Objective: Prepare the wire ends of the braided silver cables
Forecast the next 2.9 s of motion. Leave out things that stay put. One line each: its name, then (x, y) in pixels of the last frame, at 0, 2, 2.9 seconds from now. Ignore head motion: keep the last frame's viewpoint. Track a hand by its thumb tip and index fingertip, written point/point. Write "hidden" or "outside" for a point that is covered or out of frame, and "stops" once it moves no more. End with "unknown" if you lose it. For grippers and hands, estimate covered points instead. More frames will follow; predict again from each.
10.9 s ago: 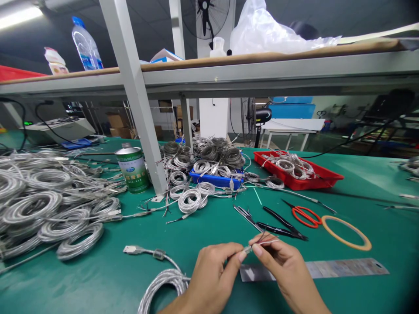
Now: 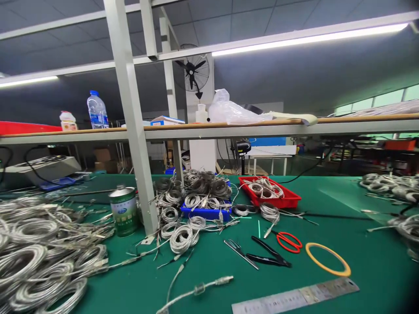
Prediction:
coiled braided silver USB cable: (180, 298) outside outside

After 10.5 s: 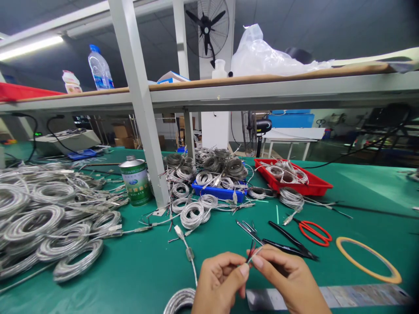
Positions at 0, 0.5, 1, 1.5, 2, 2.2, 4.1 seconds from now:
left hand: (251, 261)/(253, 270) (258, 271)/(253, 269) (259, 270)/(256, 279) (259, 267)/(244, 282) (264, 256)/(258, 263) (267, 253)/(261, 262) (258, 247)/(255, 247)
right hand: (252, 258)/(249, 268) (255, 254)/(255, 268) (253, 260)/(252, 265) (254, 256)/(252, 265) (259, 254)/(259, 257) (261, 250)/(261, 257) (248, 269)/(239, 278)

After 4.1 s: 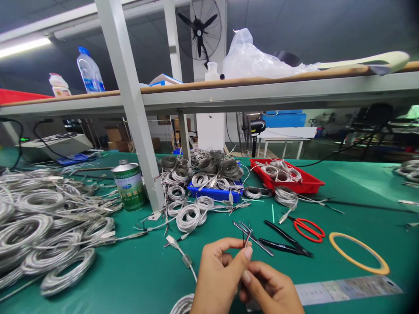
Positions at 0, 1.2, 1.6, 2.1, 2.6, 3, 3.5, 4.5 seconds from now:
coiled braided silver USB cable: (183, 304) (192, 303) (191, 303) (191, 303) (190, 302) (189, 303) (184, 305) (183, 309)
left hand: (253, 247)/(251, 247) (258, 253)/(258, 263) (258, 256)/(260, 264) (258, 258)/(261, 272) (262, 255)/(261, 266) (263, 259)/(265, 272) (253, 249)/(257, 257) (252, 250)/(254, 253)
right hand: (243, 270)/(235, 279) (256, 246)/(257, 260) (258, 245)/(265, 266) (257, 243)/(256, 250) (262, 246)/(260, 253) (260, 244)/(259, 248) (240, 273)/(238, 279) (233, 294)/(232, 291)

